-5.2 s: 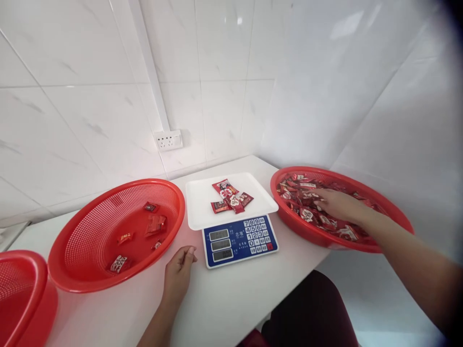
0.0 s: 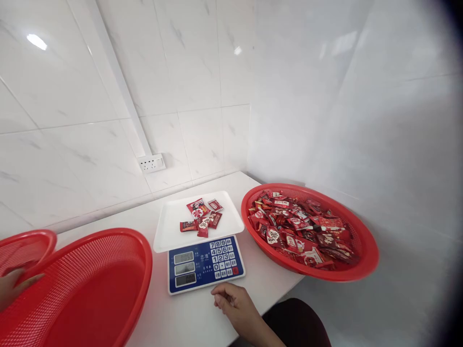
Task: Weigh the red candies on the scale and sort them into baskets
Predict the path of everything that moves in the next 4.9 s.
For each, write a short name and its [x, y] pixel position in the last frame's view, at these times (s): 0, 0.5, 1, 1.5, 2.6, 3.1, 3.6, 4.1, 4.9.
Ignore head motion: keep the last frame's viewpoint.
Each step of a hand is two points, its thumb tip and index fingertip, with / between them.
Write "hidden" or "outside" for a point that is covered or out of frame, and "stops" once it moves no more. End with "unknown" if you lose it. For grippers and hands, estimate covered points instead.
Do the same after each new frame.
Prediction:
red plastic mesh basket with sticker: hidden hidden [94, 255] [102, 259] [90, 262] [93, 254] stops
red candy packet with white logo: [203, 227] [203, 227] [203, 227] [203, 227] [203, 227] [194, 222] hidden hidden hidden
right hand: [215, 296]/[210, 297] [215, 296]/[210, 297] [214, 296]/[210, 297] [212, 297]/[209, 299] [210, 244]/[205, 243] [193, 227]/[191, 225] [204, 225]/[203, 215] [208, 222]/[205, 222] [187, 217]/[187, 208]

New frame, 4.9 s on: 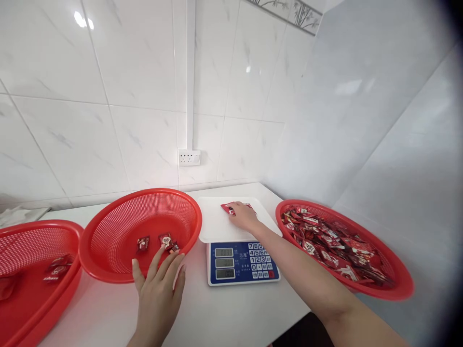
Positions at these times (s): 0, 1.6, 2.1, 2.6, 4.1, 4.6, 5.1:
red candy packet with white edge: hidden hidden hidden [308, 214] [233, 216] stops
right hand: [229, 214]/[227, 206] [291, 228]/[285, 213] [325, 240]/[322, 231] [310, 217]/[314, 223] [344, 237]/[338, 233] [329, 239]/[324, 224] [316, 219]/[310, 206]

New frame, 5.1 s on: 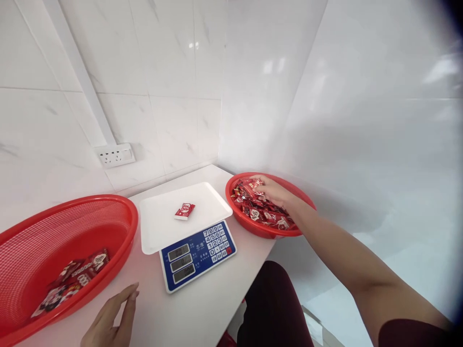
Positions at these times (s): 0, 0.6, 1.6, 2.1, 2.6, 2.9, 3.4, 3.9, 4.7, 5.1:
dark red candy packet with picture: [250, 188] [197, 219] stops
red patterned candy packet: [253, 183] [207, 196] [189, 201] stops
dark red candy packet with white label: hidden hidden hidden hidden [266, 198] [262, 192] [252, 181] [190, 190] [163, 210] [163, 210]
right hand: [254, 190]/[249, 180] [206, 203]/[201, 188] [203, 201]/[200, 185] [268, 204]/[269, 200] [267, 201]/[268, 197] [265, 197]/[265, 193] [248, 186]/[248, 181] [192, 195]/[190, 192] [249, 207]/[245, 200] [238, 254]/[233, 250]

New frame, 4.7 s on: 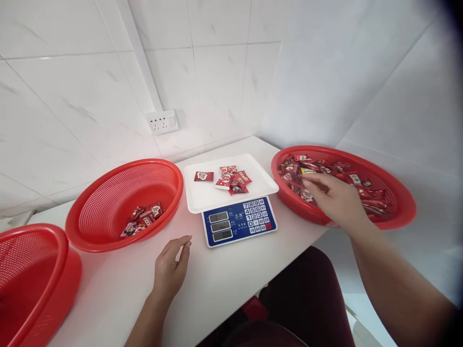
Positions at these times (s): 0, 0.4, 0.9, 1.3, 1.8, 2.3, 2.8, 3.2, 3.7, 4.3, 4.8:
red plastic mesh basket with sticker: [126, 204] [126, 204] [126, 204] [127, 202] [115, 195] stops
dark red candy packet with white label: [204, 176] [204, 176] [204, 176] [204, 176] [204, 176] [204, 176] [204, 176] [207, 176] [211, 176] stops
left hand: [187, 245]/[191, 238] [187, 242]/[188, 235] [172, 235]/[167, 223] [173, 227]/[169, 214] [131, 227]/[114, 217] [236, 204]/[234, 183] [236, 187]/[233, 180] [218, 172]/[214, 166] [245, 182]/[238, 169] [247, 194]/[237, 177] [236, 216]/[230, 197]
right hand: [307, 183]/[301, 175] [283, 230]/[277, 225] [261, 245]/[256, 246] [262, 245]/[256, 247] [263, 245]/[257, 248] stops

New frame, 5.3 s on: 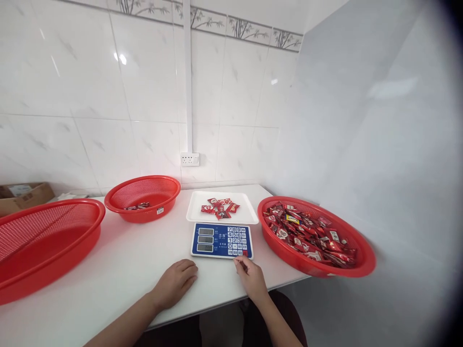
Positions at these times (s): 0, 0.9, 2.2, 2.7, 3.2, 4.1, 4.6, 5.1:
red plastic mesh basket: [45, 246] [45, 246] [45, 246] [45, 246] hidden hidden [151, 205] [151, 205]
red plastic mesh basket with sticker: [143, 198] [143, 198] [143, 198] [143, 198] [143, 198] hidden hidden [88, 201]
left hand: [195, 274]/[200, 273] [192, 267]/[196, 272] [195, 264]/[198, 265] unknown

